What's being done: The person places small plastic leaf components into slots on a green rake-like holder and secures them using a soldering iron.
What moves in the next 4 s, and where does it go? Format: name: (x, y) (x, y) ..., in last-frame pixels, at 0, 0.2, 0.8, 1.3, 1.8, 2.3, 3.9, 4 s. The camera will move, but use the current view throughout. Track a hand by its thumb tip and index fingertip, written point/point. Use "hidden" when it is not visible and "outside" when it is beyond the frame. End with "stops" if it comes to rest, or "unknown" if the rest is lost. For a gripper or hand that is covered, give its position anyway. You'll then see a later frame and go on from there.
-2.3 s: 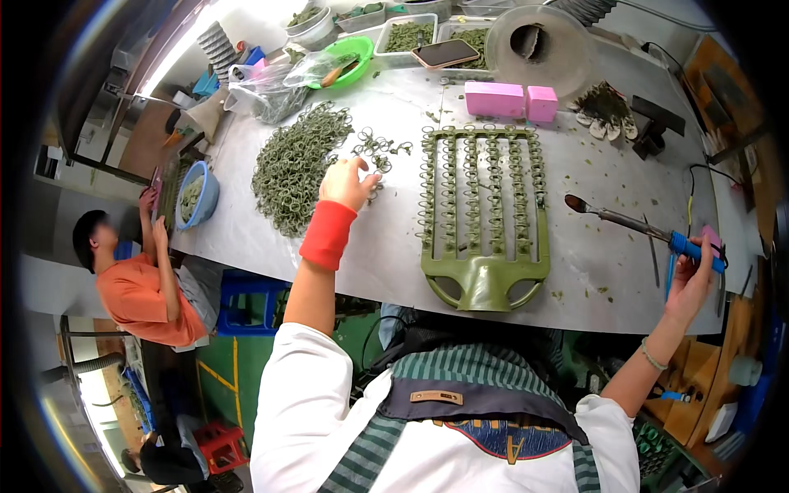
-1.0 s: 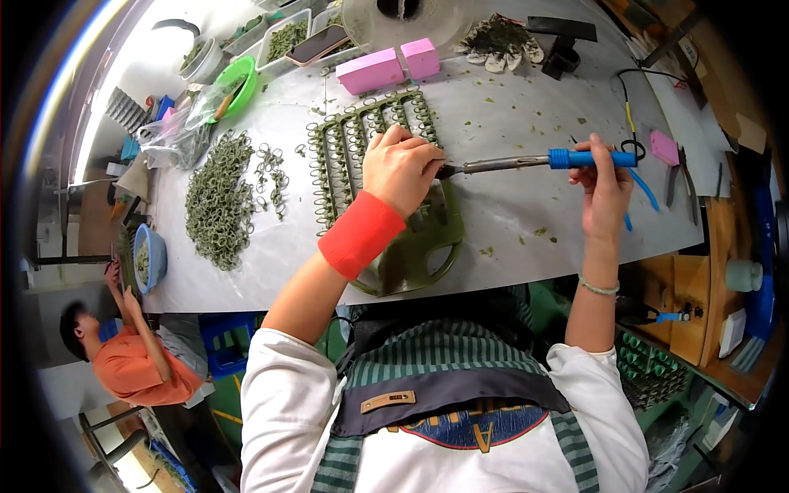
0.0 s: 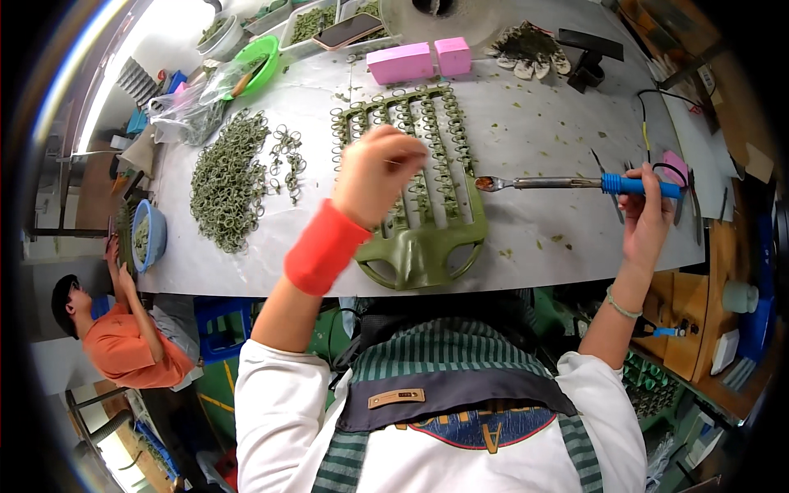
blue-handled soldering iron: (579, 184) (569, 179) (580, 191) (584, 191) (572, 185) (582, 197) (602, 195) (605, 193)
left hand: (419, 160)/(424, 152) (466, 170)/(468, 166) (324, 144)/(317, 154) (364, 171)/(357, 171) (468, 184)/(472, 178) (353, 134)/(345, 135) (372, 208)/(356, 183) (340, 221)/(321, 199)
right hand: (648, 170)/(636, 176) (633, 164)/(620, 169) (652, 173)/(640, 179) (656, 176)/(643, 182) (636, 171)/(624, 174) (653, 177)/(642, 185) (669, 185)/(657, 189) (671, 186)/(659, 190)

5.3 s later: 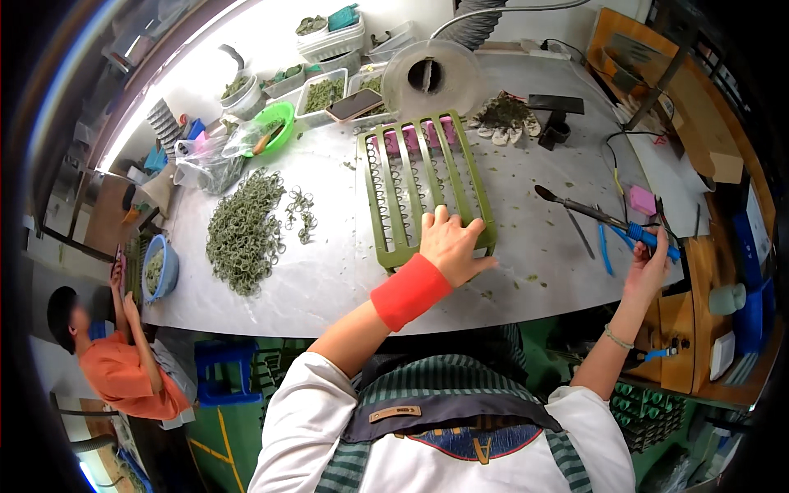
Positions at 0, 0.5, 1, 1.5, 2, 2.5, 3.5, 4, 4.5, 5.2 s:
blue-handled soldering iron: (609, 221) (610, 212) (606, 204) (560, 173) (438, 143) (445, 145) (458, 157) (469, 164) (444, 156) (445, 151)
small green plastic ring piece: hidden hidden hidden (320, 175) (368, 143) (368, 144) hidden hidden hidden hidden
small green plastic ring piece: hidden hidden hidden hidden hidden hidden hidden hidden (342, 165) (373, 149)
left hand: (492, 263)/(480, 230) (489, 268)/(476, 238) (301, 186)/(292, 187) (318, 173)/(320, 170) (366, 141)/(366, 136) (360, 139)/(358, 131) (289, 177)/(291, 172) (294, 194)/(296, 188) (338, 168)/(340, 162) (369, 149)/(371, 142)
right hand: (665, 230)/(653, 233) (665, 222)/(654, 221) (662, 215)/(652, 215) (620, 170)/(610, 173) (488, 127)/(479, 132) (496, 128)/(488, 133) (484, 140)/(468, 151) (487, 145)/(473, 154) (497, 142)/(487, 146) (494, 135)/(484, 141)

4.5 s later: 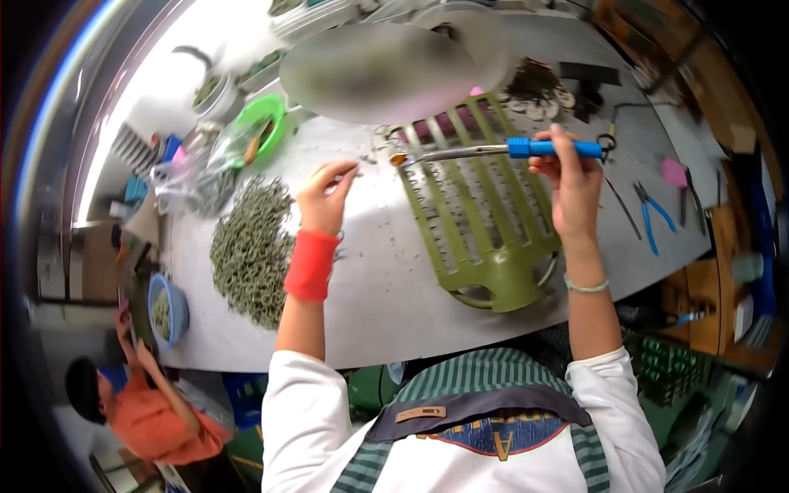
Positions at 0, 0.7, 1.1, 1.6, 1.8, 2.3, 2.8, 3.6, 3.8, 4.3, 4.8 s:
blue-handled soldering iron: (497, 149) (494, 141) (504, 158) (522, 171) (535, 190) (545, 203) (512, 202) (513, 183) (508, 161) (492, 146) (499, 164)
small green plastic ring piece: (359, 168) (394, 143) hidden hidden hidden hidden hidden hidden hidden hidden hidden
small green plastic ring piece: hidden hidden hidden hidden hidden hidden hidden (344, 196) (375, 169) (398, 149) hidden
left hand: (355, 172)/(355, 164) (389, 143)/(391, 135) (316, 189)/(303, 185) (322, 227)/(310, 210) (313, 220)/(303, 209) (307, 206)/(298, 197) (303, 229)/(299, 208) (348, 196)/(340, 198) (366, 176)/(366, 173) (394, 150)/(394, 145) (304, 177)/(295, 191)
right hand: (562, 132)/(546, 135) (553, 122)/(539, 128) (576, 136)/(561, 143) (563, 155)/(542, 156) (572, 171)/(545, 174) (578, 181)/(552, 187) (589, 181)/(569, 185) (591, 160)/(573, 167) (577, 142)/(562, 149) (550, 130)/(534, 135) (571, 136)/(556, 143)

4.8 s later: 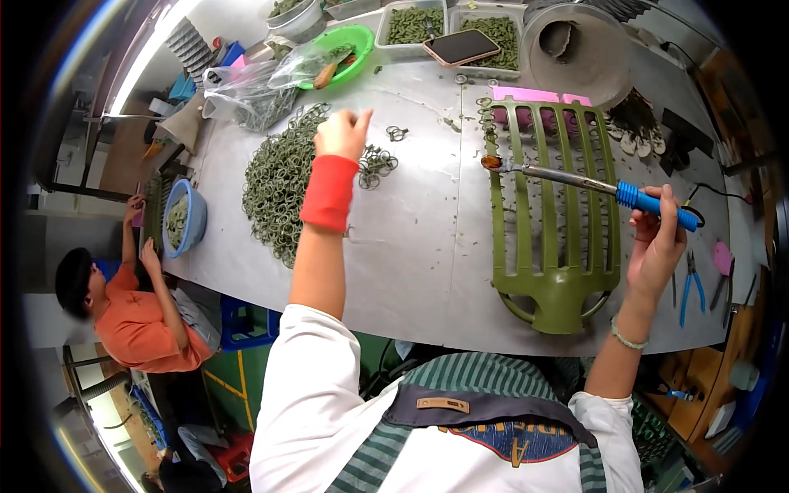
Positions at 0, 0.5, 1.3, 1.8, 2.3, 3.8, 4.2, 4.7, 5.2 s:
blue-handled soldering iron: (594, 185) (600, 193) (641, 273) (597, 179) (595, 175) (604, 193) (595, 184) (710, 222) (697, 144)
small green plastic ring piece: hidden hidden (440, 154) (493, 136) (494, 135) hidden hidden hidden hidden
small green plastic ring piece: hidden hidden hidden hidden hidden (475, 144) (495, 147) hidden hidden
left hand: (379, 115)/(364, 126) (381, 150)/(365, 151) (436, 151)/(440, 143) (490, 132)/(495, 125) (490, 133)/(496, 126) (467, 148)/(472, 138) (491, 146)/(496, 143) (450, 170)/(457, 151) (422, 296)/(428, 289)
right hand: (670, 193)/(652, 191) (672, 202)/(656, 201) (715, 277)/(700, 275) (658, 189)/(641, 187) (654, 186)/(638, 182) (671, 202)/(654, 200) (653, 190)/(635, 188) (740, 257)/(728, 249) (731, 162)/(722, 161)

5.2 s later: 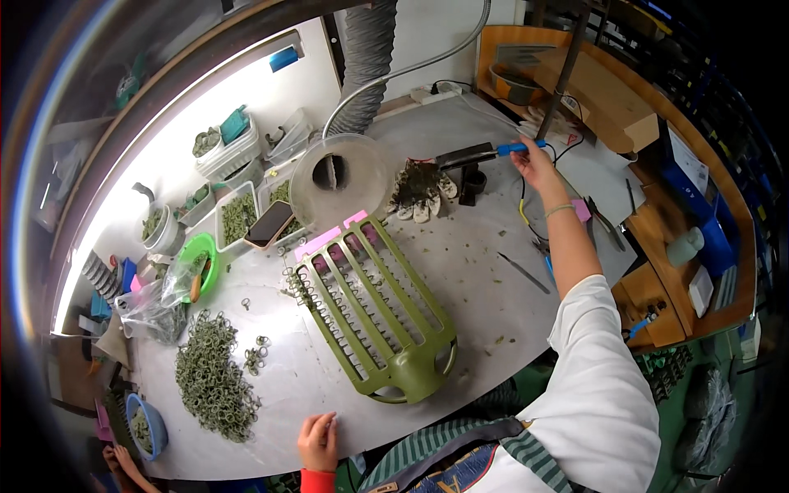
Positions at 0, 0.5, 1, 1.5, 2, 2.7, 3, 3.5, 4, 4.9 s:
left hand: (332, 423)/(332, 416) (370, 422)/(368, 415) (382, 405)/(386, 387) (381, 405)/(387, 391) (390, 408)/(396, 402) (395, 404)/(397, 396) (390, 402)/(391, 393) (394, 407)/(396, 400) (402, 417)/(404, 411) (262, 312)/(252, 311)
right hand: (521, 135)/(515, 143) (622, 278)/(607, 283) (623, 417)/(620, 416) (609, 406)/(606, 406) (603, 401)/(600, 402) (614, 398)/(611, 400) (598, 394)/(595, 395) (595, 379)/(591, 381) (561, 226)/(548, 235) (544, 136)/(534, 137)

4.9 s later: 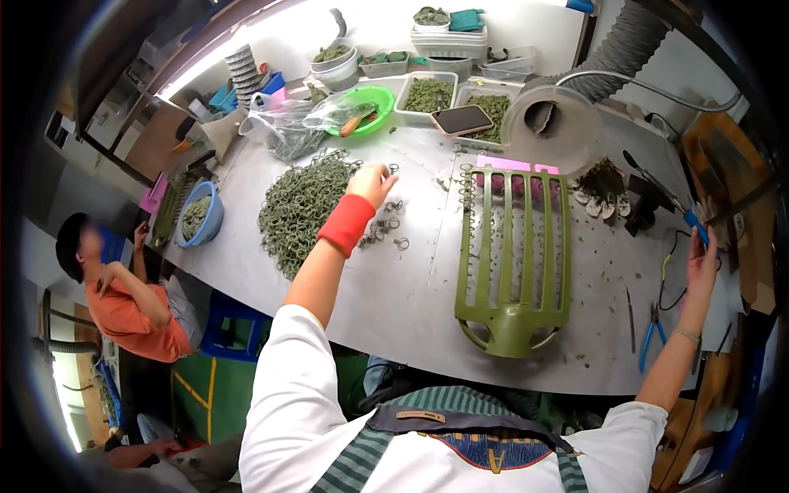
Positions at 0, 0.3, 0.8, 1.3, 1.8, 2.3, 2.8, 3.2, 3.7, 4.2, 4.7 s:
blue-handled soldering iron: (669, 196) (667, 212) (560, 251) (539, 243) (544, 262) (541, 262) (548, 260) (547, 259) (545, 258) (543, 273) (551, 272)
small green plastic ring piece: hidden hidden hidden hidden hidden (399, 196) (448, 225) (463, 222) (464, 222) hidden hidden
small green plastic ring piece: hidden hidden hidden hidden hidden hidden hidden hidden hidden (393, 204) (448, 230)
left hand: (398, 186)/(388, 180) (392, 176)/(385, 173) (452, 207)/(455, 202) (462, 213)/(466, 208) (392, 201)/(388, 188) (401, 195)/(395, 194) (445, 226)/(448, 219) (457, 222)/(461, 217) (461, 221)/(463, 216) (394, 206)/(391, 198) (440, 233)/(443, 224)
right hand: (711, 230)/(703, 224) (706, 254)/(700, 247) (622, 260)/(608, 261) (596, 251)/(582, 251) (613, 263)/(599, 266) (613, 266)/(601, 267) (612, 266)/(599, 266) (607, 266)/(594, 264) (605, 264)/(593, 263) (618, 277)/(606, 280) (617, 279)/(604, 280)

